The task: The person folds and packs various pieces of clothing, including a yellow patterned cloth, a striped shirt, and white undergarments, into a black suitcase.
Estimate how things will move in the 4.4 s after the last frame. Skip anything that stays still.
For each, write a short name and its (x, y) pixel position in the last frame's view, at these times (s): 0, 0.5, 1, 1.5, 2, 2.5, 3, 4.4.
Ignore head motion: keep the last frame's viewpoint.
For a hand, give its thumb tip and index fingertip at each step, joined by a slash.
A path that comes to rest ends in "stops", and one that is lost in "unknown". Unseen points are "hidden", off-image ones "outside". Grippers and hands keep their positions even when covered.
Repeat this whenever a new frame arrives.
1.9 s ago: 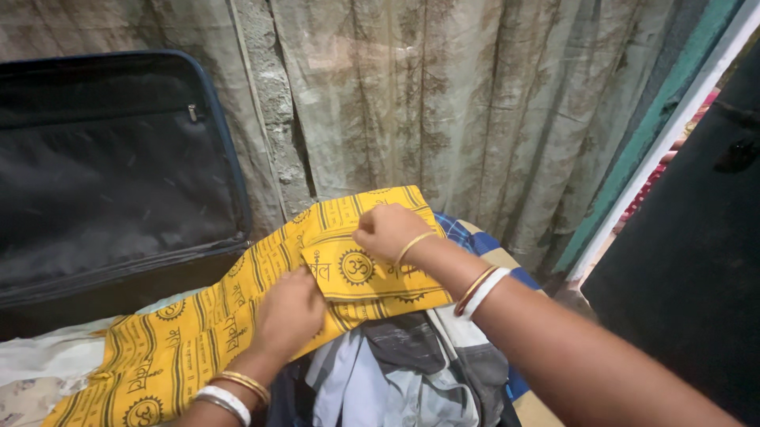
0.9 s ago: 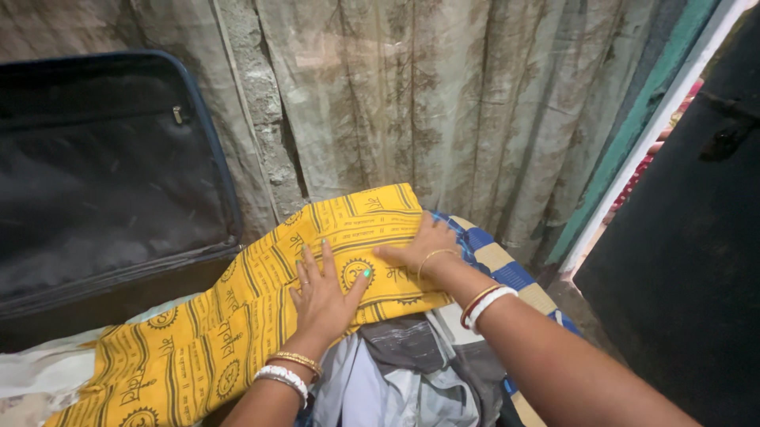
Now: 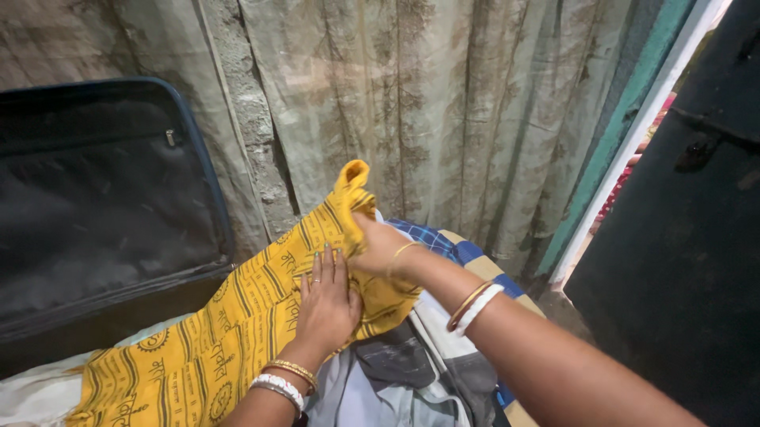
yellow patterned cloth: (255, 318) (228, 337) (227, 334) (217, 342) (212, 343) (310, 291) (293, 304) (291, 291)
left hand: (357, 292)/(339, 251) (345, 330)/(346, 317) (320, 355)/(315, 327) (307, 311)/(292, 282) (311, 302)/(278, 266) (397, 270)/(377, 232) (382, 295)/(366, 265) (330, 319)/(335, 296)
right hand: (351, 262)/(350, 220) (292, 269)/(273, 261) (309, 295)/(306, 260) (314, 300)/(315, 258) (331, 268)/(315, 244) (427, 215)/(415, 192) (329, 268)/(322, 217) (325, 283)/(336, 234)

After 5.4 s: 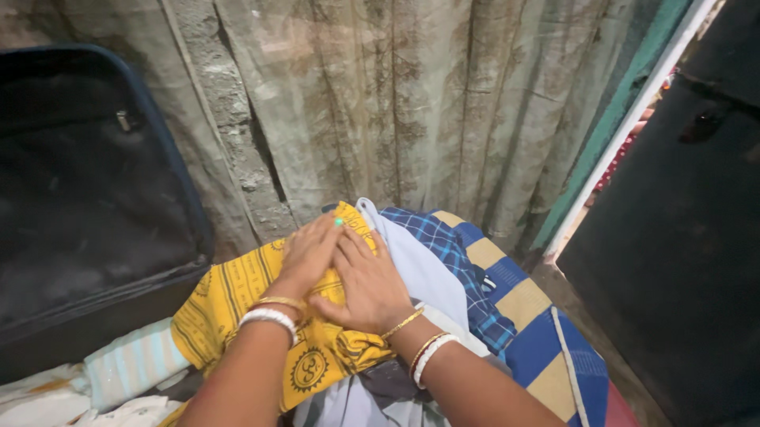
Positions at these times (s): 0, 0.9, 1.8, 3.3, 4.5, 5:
yellow patterned cloth: (291, 306) (283, 300) (322, 296) (315, 297) (359, 273) (353, 273)
left hand: (333, 226)/(329, 211) (342, 314)/(316, 268) (410, 296)/(404, 258) (355, 306)/(337, 261) (382, 274)/(363, 234) (400, 276)/(389, 239)
right hand: (316, 299)/(331, 238) (340, 247)/(357, 209) (376, 248)/(375, 204) (365, 245)/(382, 210) (387, 245)/(390, 201) (368, 244)/(366, 204)

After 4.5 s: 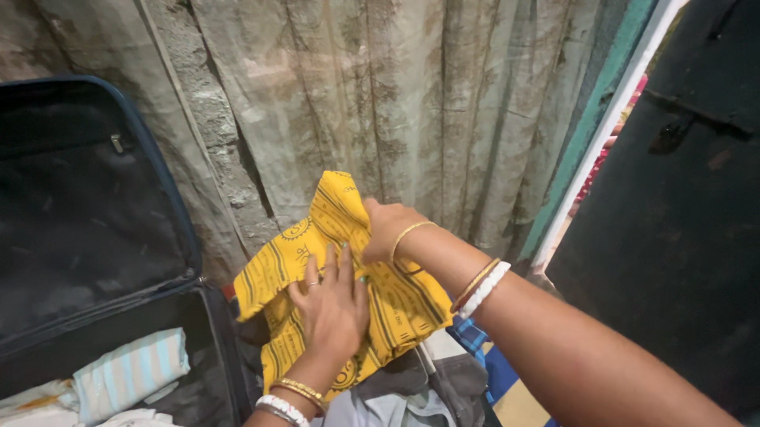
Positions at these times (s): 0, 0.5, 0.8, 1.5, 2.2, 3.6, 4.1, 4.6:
yellow patterned cloth: (338, 282) (324, 287) (305, 310) (282, 317) (284, 326) outside outside outside
left hand: (360, 283)/(343, 245) (379, 284)/(367, 249) (339, 341)/(339, 307) (321, 289)/(299, 258) (294, 272)/(287, 256) outside outside outside
right hand: (364, 255)/(367, 213) (345, 254)/(344, 216) (301, 284)/(311, 267) (297, 320)/(293, 257) (291, 276)/(302, 252) outside/(47, 424) outside outside

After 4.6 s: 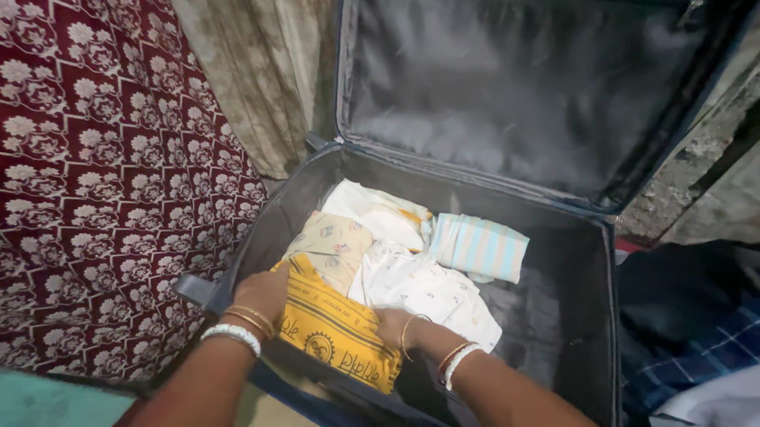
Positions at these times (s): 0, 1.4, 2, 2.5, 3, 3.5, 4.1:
yellow patterned cloth: (332, 330) (329, 341) (346, 346) (337, 340) (386, 370) stops
left hand: (278, 298)/(281, 283) (305, 314)/(289, 294) (316, 306)/(323, 258) (338, 300)/(332, 284) (489, 297)/(495, 266) outside outside
right hand: (372, 330)/(363, 324) (353, 389)/(333, 324) (376, 339)/(385, 288) (394, 339)/(390, 294) (521, 302)/(526, 264) outside outside

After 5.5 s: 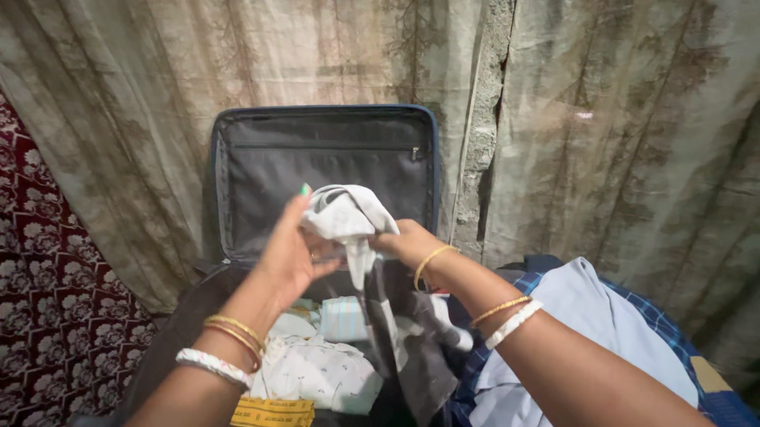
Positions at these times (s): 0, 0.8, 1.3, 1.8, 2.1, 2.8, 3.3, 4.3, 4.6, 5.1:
dark grey and white shirt: (386, 297) (370, 313) (375, 323) (356, 308) (362, 314) (369, 309) (357, 296) (401, 283) (405, 282) (404, 277)
left hand: (312, 202)/(337, 212) (343, 246)/(356, 238) (335, 268)/(346, 251) (318, 275)/(339, 267) (295, 268)/(323, 271) (319, 271)/(340, 242) (368, 258)/(358, 208) (351, 267)/(345, 255) (377, 278)/(381, 274) (350, 265)/(347, 259)
right hand: (372, 241)/(367, 247) (382, 261)/(380, 266) (388, 253)/(382, 258) (403, 268)/(388, 277) (409, 260)/(398, 272) (400, 258)/(378, 245) (366, 231)/(354, 231) (387, 221)/(379, 206) (393, 220)/(384, 207) (405, 209)/(395, 193)

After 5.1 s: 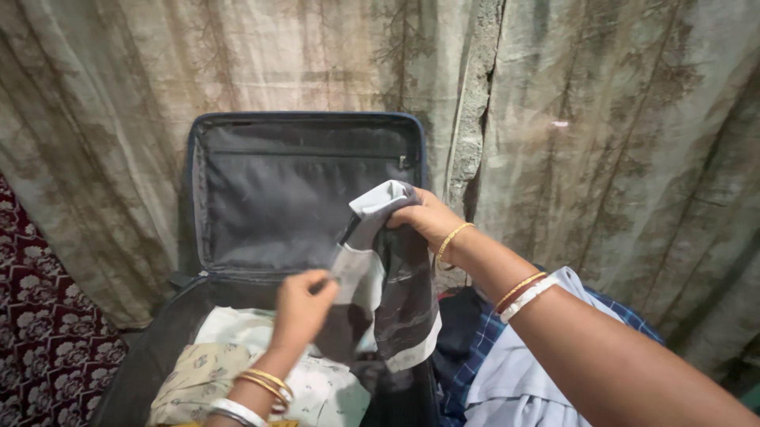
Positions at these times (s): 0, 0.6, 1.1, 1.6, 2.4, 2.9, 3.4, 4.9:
dark grey and white shirt: (389, 291) (367, 285) (360, 320) (354, 310) (369, 313) (343, 295) (336, 296) (317, 285)
left hand: (333, 280)/(330, 273) (285, 240)/(293, 242) (320, 265)/(319, 254) (340, 259)/(348, 253) (339, 275)/(348, 272) (346, 276)/(352, 262) (326, 248)/(344, 257) (306, 250)/(315, 252)
right hand: (390, 221)/(380, 204) (408, 228)/(393, 222) (371, 240)/(362, 242) (348, 240)/(341, 233) (360, 258)/(356, 276) (341, 271)/(341, 278) (335, 271)/(344, 272) (334, 262)/(346, 238)

